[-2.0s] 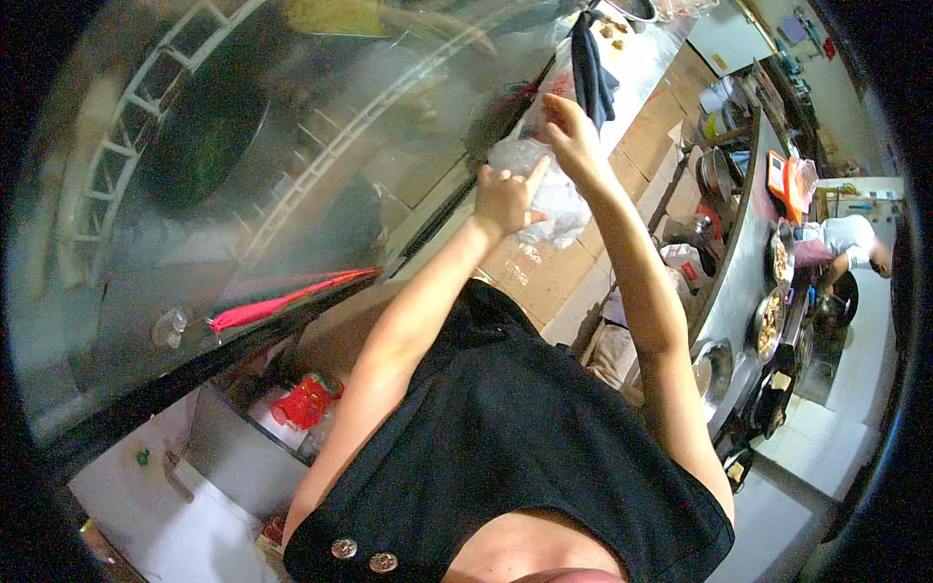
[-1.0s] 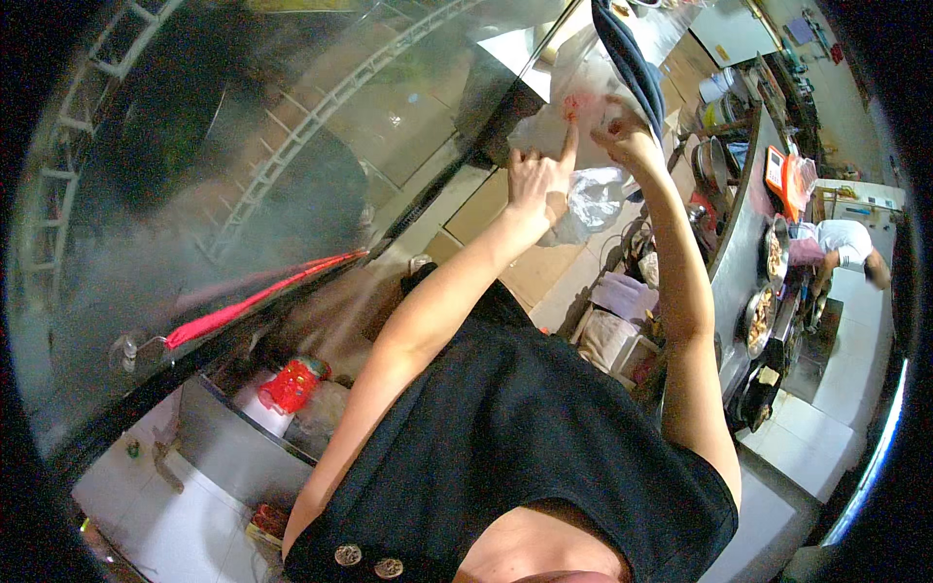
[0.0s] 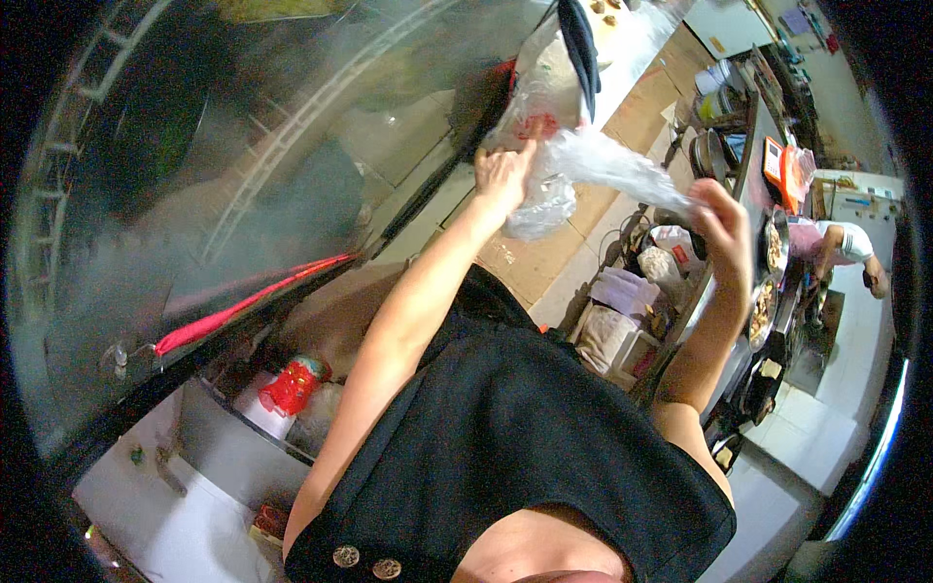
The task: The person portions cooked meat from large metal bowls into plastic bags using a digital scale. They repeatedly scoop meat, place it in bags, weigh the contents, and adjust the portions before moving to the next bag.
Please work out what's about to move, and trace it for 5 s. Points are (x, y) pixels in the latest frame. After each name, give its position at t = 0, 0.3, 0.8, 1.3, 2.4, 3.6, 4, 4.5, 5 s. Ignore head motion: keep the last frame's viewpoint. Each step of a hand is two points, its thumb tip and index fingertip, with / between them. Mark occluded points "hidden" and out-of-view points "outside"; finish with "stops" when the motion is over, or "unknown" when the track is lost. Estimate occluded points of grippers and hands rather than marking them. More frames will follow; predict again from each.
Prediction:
clear plastic bag with green print: (620, 169) (729, 204) (714, 298) (753, 260) (764, 221) (726, 236) (737, 232) (738, 212) (738, 212)
round metal bowl of yellow chicken: (762, 310) (762, 310) (762, 310) (762, 310) (762, 310) (762, 310) (760, 318) (746, 301) (744, 299)
bundle of clear plastic bags: (539, 192) (559, 162) (560, 155) (560, 155) hidden hidden hidden hidden hidden
left hand: (513, 170)/(538, 123) (538, 110)/(552, 75) (477, 118)/(515, 56) (733, 268)/(745, 232) (775, 197)/(789, 197) (734, 217)/(739, 230) (744, 208)/(746, 209) (739, 199)/(748, 210) (750, 188)/(756, 194)
right hand: (693, 207)/(694, 208) (775, 287)/(771, 277) (759, 328)/(751, 327) (777, 302)/(781, 283) (753, 238)/(776, 261) (729, 242)/(735, 248) (743, 298)/(745, 304) (732, 278)/(732, 286) (744, 299)/(749, 305)

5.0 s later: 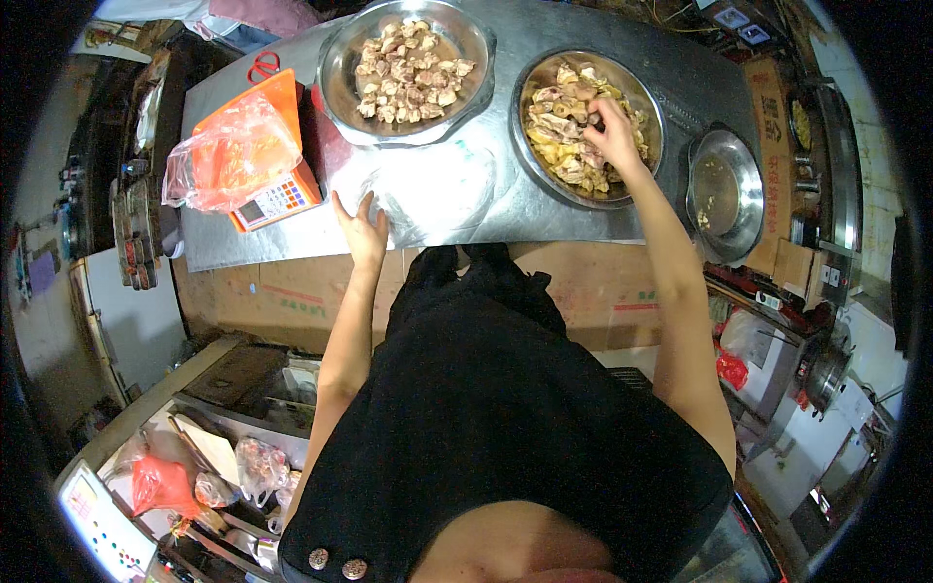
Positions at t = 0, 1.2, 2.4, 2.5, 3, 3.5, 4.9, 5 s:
dark chicken foot: hidden hidden (457, 195) (456, 192) (452, 175) stops
rounded yellow chicken piece: hidden (608, 134) (438, 186) (432, 180) (425, 170) stops
dark chicken foot: (595, 120) (562, 139) (242, 146) (234, 157) (233, 146) stops
pale chicken piece: hidden hidden hidden hidden hidden hidden (422, 193) (337, 196)
left hand: (379, 214)/(369, 192) (565, 154)/(551, 110) (242, 150)/(239, 142) (235, 160)/(231, 147) (238, 185)/(206, 174) (427, 153)/(405, 113) (405, 205)/(407, 176) (329, 219)/(323, 189)
right hand: (589, 127)/(591, 110) (618, 138)/(622, 133) (440, 188)/(436, 175) (444, 180)/(438, 164) (578, 110)/(585, 90) (577, 110)/(579, 86) (460, 201)/(445, 175) (476, 195)/(467, 168)

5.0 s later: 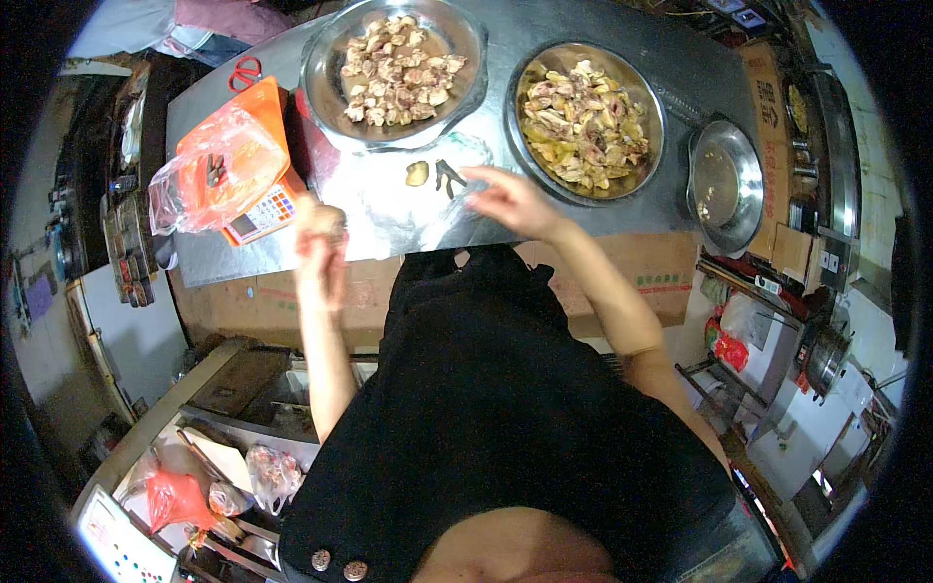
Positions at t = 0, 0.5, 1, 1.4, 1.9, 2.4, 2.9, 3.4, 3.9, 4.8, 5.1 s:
pale chicken piece: (327, 223) (194, 196) (208, 186) (219, 184) (219, 184) (219, 184) hidden hidden hidden hidden hidden
small brown chicken piece: hidden hidden hidden hidden hidden (382, 207) (393, 211) (418, 206) stops
left hand: (321, 241)/(312, 208) (201, 187)/(196, 180) (217, 197)/(198, 193) (217, 205)/(197, 200) (306, 235)/(284, 218) (358, 193)/(379, 178) (354, 199)/(376, 190) (364, 196)/(373, 189) (377, 197)/(382, 190) (378, 200)/(381, 191) (394, 192)/(406, 181)
right hand: (472, 202)/(460, 173) (605, 147)/(604, 133) (588, 132)/(592, 120) (532, 112)/(526, 97) (563, 107)/(573, 95) (413, 212)/(389, 177) (592, 171)/(599, 156) (602, 156)/(611, 125) (550, 113)/(540, 97) (661, 100)/(655, 102) (517, 127)/(512, 102)

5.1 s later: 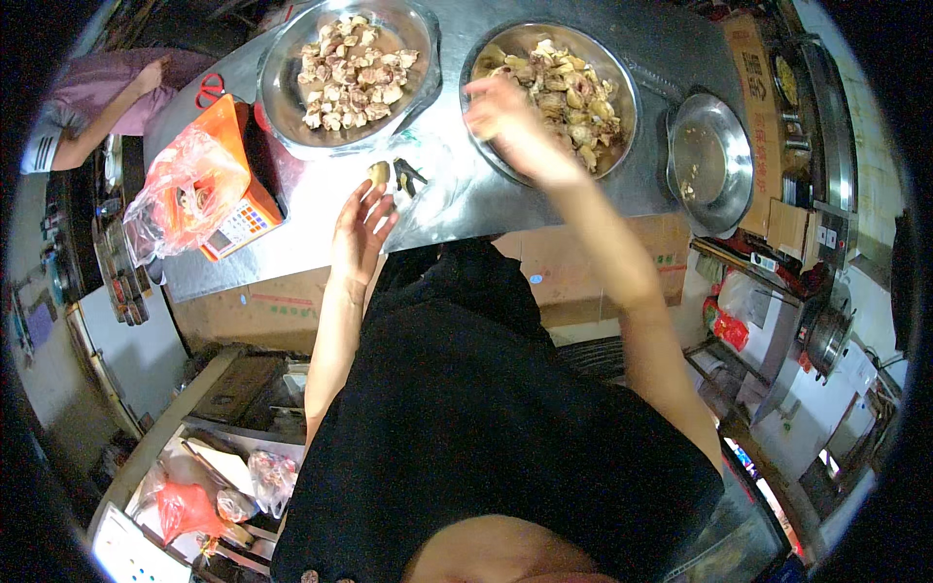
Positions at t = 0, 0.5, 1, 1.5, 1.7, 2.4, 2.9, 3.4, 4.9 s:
dark chicken shank piece: hidden hidden hidden (591, 105) (614, 97) (519, 123) (516, 128) hidden (365, 211)
left hand: (354, 196)/(369, 182) (362, 183)/(365, 175) (336, 221)/(337, 210) (350, 207)/(351, 196) (348, 206)/(349, 196) (509, 140)/(503, 116) (504, 137)/(499, 116) (370, 203)/(373, 177) (486, 154)/(461, 124)
right hand: (474, 118)/(468, 92) (516, 92)/(516, 88) (516, 92)/(526, 88) (593, 86)/(589, 86) (596, 86)/(601, 86) (540, 132)/(537, 109) (564, 128)/(568, 113) (597, 99)/(608, 94) (489, 110)/(495, 83)

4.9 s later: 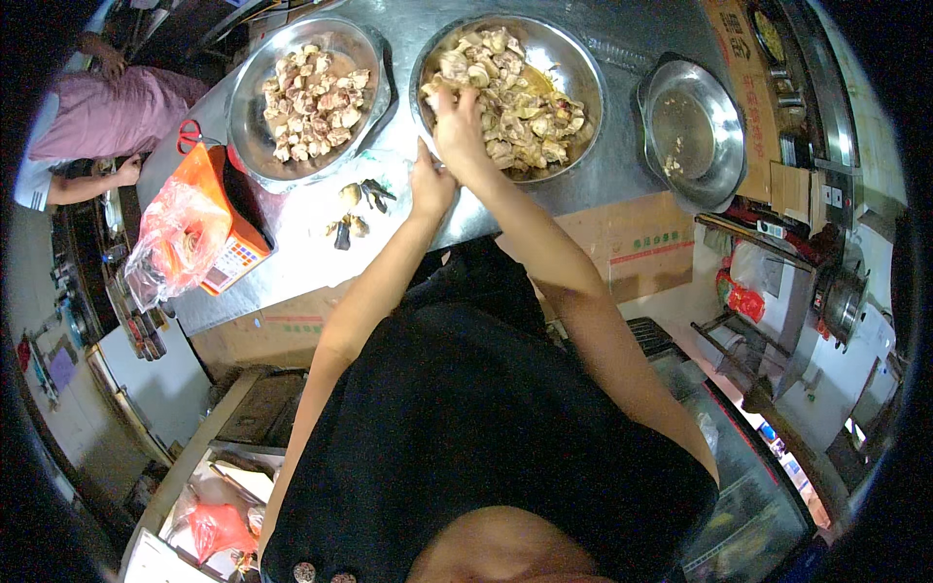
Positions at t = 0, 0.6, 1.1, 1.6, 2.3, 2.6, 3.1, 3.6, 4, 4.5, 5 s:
dark chicken shank piece: hidden hidden hidden hidden hidden (530, 46) (192, 253) hidden hidden hidden hidden
left hand: (452, 161)/(424, 135) (459, 163)/(424, 138) (457, 162)/(423, 134) (459, 160)/(423, 131) (445, 184)/(418, 152) (377, 225)/(364, 197) (303, 276)/(297, 259) (292, 294)/(290, 280) (369, 230)/(370, 211) (417, 207)/(414, 189) (405, 208)/(401, 192)
right hand: (446, 117)/(448, 89) (570, 92)/(577, 103) (527, 78)/(532, 90) (519, 61)/(502, 54) (487, 55)/(489, 33) (517, 46)/(524, 40) (202, 261)/(198, 257) (235, 224)/(231, 228) (570, 158)/(573, 148) (554, 112)/(557, 100) (589, 101)/(572, 95)

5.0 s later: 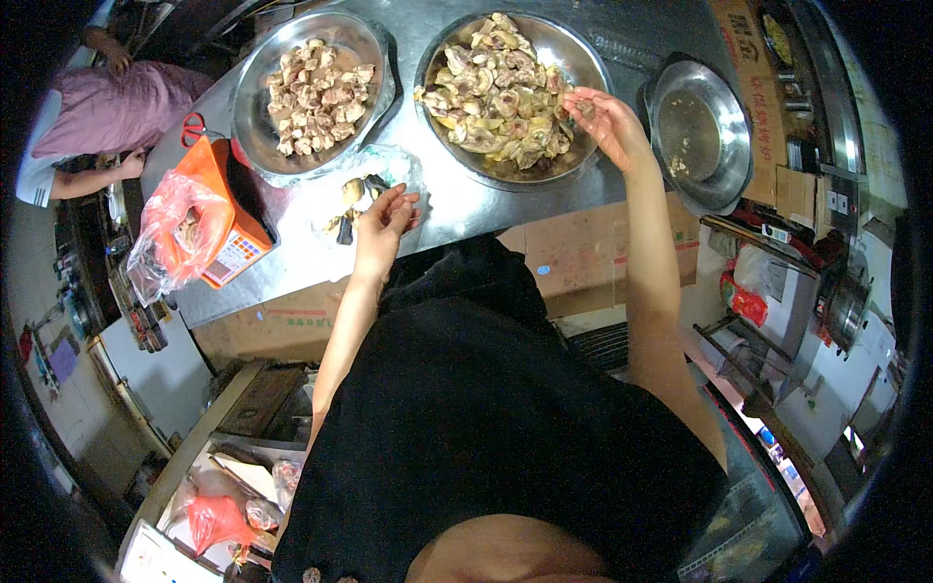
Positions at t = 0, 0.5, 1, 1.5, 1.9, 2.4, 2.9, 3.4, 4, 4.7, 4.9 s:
left hand: (408, 203)/(405, 187) (393, 210)/(392, 193) (390, 212)/(388, 197) (395, 213)/(393, 196) (392, 213)/(390, 196) (396, 210)/(395, 195) (397, 212)/(396, 197) (392, 223)/(391, 207) (383, 219)/(382, 204) (362, 231)/(360, 216) (357, 233)/(357, 219)
right hand: (595, 98)/(578, 92) (574, 92)/(569, 76) (581, 78)/(584, 70) (492, 138)/(472, 96) (539, 97)/(542, 77) (574, 104)/(576, 73) (474, 109)/(462, 87) (562, 85)/(565, 59) (557, 131)/(552, 111) (543, 128)/(545, 107) (550, 113)/(543, 125)

